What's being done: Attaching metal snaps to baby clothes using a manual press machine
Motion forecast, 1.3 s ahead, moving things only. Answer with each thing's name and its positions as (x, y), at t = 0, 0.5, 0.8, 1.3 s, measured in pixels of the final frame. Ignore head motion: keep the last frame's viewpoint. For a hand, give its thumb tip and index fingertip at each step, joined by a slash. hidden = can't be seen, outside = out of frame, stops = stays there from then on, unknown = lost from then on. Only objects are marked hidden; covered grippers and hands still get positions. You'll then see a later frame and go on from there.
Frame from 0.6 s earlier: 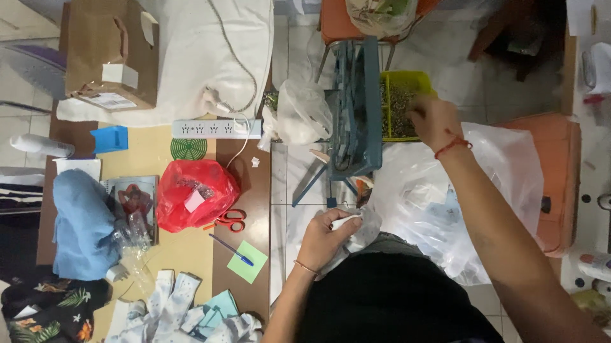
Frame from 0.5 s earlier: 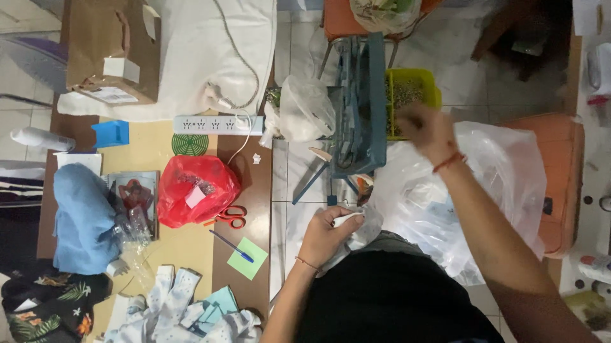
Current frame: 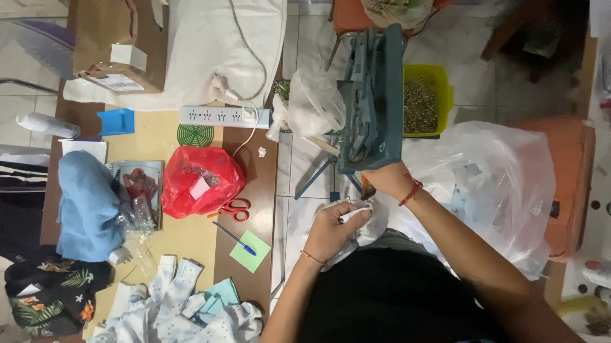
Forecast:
left hand: (372, 211)/(365, 215) (366, 211)/(362, 217) (359, 240)/(355, 233) (329, 252)/(327, 245)
right hand: (365, 151)/(363, 147) (368, 197)/(361, 187) (385, 233)/(387, 227) (384, 229)/(381, 224)

